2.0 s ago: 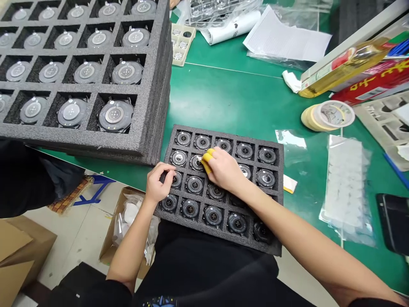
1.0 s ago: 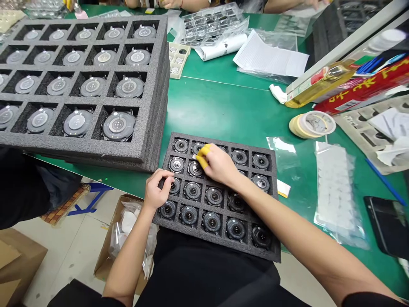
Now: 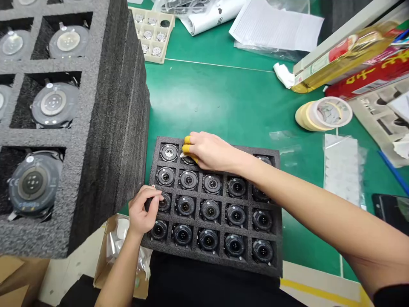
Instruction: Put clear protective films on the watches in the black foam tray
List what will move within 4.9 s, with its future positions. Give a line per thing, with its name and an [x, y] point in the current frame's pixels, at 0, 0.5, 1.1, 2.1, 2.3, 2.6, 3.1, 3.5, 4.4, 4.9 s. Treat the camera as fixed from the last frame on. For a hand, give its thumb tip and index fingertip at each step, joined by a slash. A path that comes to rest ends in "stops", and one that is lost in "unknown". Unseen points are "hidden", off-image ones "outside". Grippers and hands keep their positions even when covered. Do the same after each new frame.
small white wiping cloth: [183, 155] [188, 157] [189, 153] [185, 153] [191, 160] [191, 153] [183, 162] [168, 179] [159, 173] hidden
left hand: [157, 196]/[163, 195] [157, 197]/[163, 195] [154, 201]/[159, 199] [153, 199]/[158, 198] [153, 200]/[158, 197] [153, 200]/[158, 197] [153, 200]/[159, 197] [153, 200]/[159, 196] [135, 232]/[142, 223] [147, 213]/[151, 208]
right hand: [190, 151]/[187, 157] [195, 157]/[195, 163] [193, 156]/[193, 160] [192, 156]/[192, 160] [192, 159]/[192, 163] [194, 156]/[193, 160] [185, 166]/[187, 169] [167, 180]/[170, 183] [165, 176]/[169, 178] [168, 175]/[171, 175]

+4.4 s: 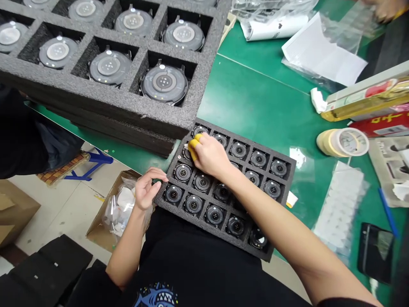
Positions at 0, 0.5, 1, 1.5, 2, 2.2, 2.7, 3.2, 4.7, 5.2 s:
left hand: [162, 183]/[167, 179] [170, 174]/[173, 173] [170, 171]/[173, 169] [169, 174]/[173, 175] [162, 176]/[167, 177] [161, 176]/[168, 179] [163, 175]/[168, 177] [166, 175]/[170, 176] [168, 187]/[171, 186] [203, 226]/[203, 228]
right hand: [193, 150]/[192, 155] [195, 150]/[195, 153] [192, 149]/[189, 149] [190, 150]/[190, 153] [200, 135]/[200, 139] [199, 138]/[199, 142] [199, 136]/[198, 140] [197, 133]/[195, 136] [202, 133]/[198, 132] [204, 134]/[200, 134]

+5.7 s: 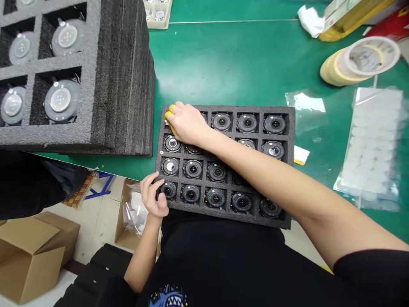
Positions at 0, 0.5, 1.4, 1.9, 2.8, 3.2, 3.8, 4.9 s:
small white wiping cloth: hidden hidden hidden hidden hidden [180, 137] [177, 160] [167, 182]
left hand: [160, 193]/[164, 180] [160, 190]/[164, 181] [156, 191]/[161, 183] [157, 191]/[161, 184] [155, 191]/[161, 184] [161, 187]/[162, 176] [169, 180]/[166, 167] [154, 184]/[160, 169]
right hand: [175, 119]/[171, 120] [177, 115]/[173, 114] [177, 122]/[177, 124] [172, 119]/[172, 122] [171, 144]/[172, 146] [183, 136]/[184, 139] [180, 160]/[182, 163] [170, 183]/[173, 188]

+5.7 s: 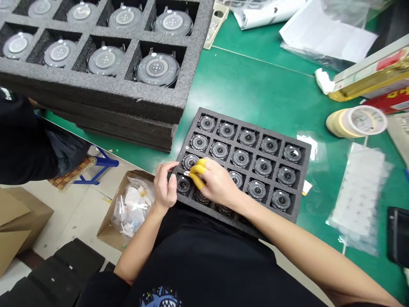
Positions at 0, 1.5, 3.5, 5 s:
small white wiping cloth: [187, 173] [339, 194] [305, 204] [305, 204]
clear plastic film backing sheet: [311, 149] [311, 149] [293, 274] [262, 242]
left hand: [173, 174]/[177, 163] [181, 164]/[175, 161] outside/[311, 252] unknown
right hand: [191, 171]/[191, 175] [350, 199]/[346, 201] [332, 290]/outside [269, 263]/[258, 239]

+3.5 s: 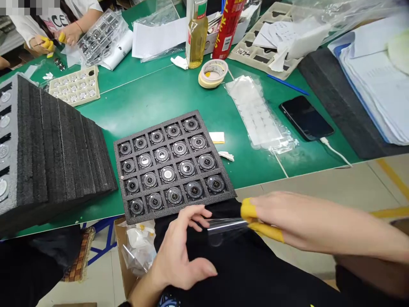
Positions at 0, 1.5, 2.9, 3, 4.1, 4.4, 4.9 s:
clear plastic film backing sheet: [225, 229] [202, 217] [184, 211] [186, 210] [188, 211] [188, 210] [195, 218]
right hand: [249, 220]/[261, 231] [213, 231]/[201, 216] [190, 208]/[181, 207] [186, 215]/[181, 203] [180, 205]/[187, 212] [179, 205]/[185, 209] [188, 214]/[191, 213]

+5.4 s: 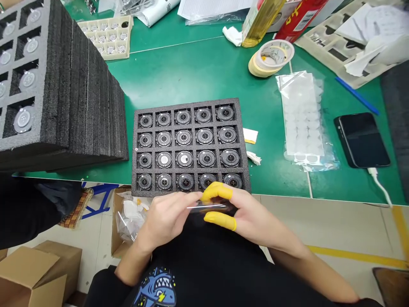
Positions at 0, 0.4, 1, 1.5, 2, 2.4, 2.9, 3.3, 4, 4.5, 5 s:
clear plastic film backing sheet: [208, 206] [198, 202] [196, 202] [200, 206] [202, 207] [203, 207] [205, 208] [182, 207] [180, 199] [194, 200] [202, 192]
round clear protective film: hidden hidden hidden hidden hidden hidden [213, 207] [247, 183] [227, 171] stops
left hand: [189, 203]/[204, 196] [194, 205]/[195, 205] [193, 203]/[194, 206] [198, 207]/[196, 211] [202, 208]/[197, 214] [202, 209]/[197, 214] [207, 215]/[201, 214] [193, 217]/[190, 223] [177, 200]/[175, 206] [193, 203]/[193, 206] [199, 197]/[202, 199]
right hand: [201, 216]/[203, 208] [200, 206]/[201, 208] [203, 201]/[200, 201] [208, 203]/[204, 203] [211, 205]/[208, 207] [211, 205]/[211, 209] [218, 201]/[215, 206] [252, 185]/[253, 189] [234, 168]/[236, 172] [229, 170]/[243, 175] [225, 170]/[234, 175]

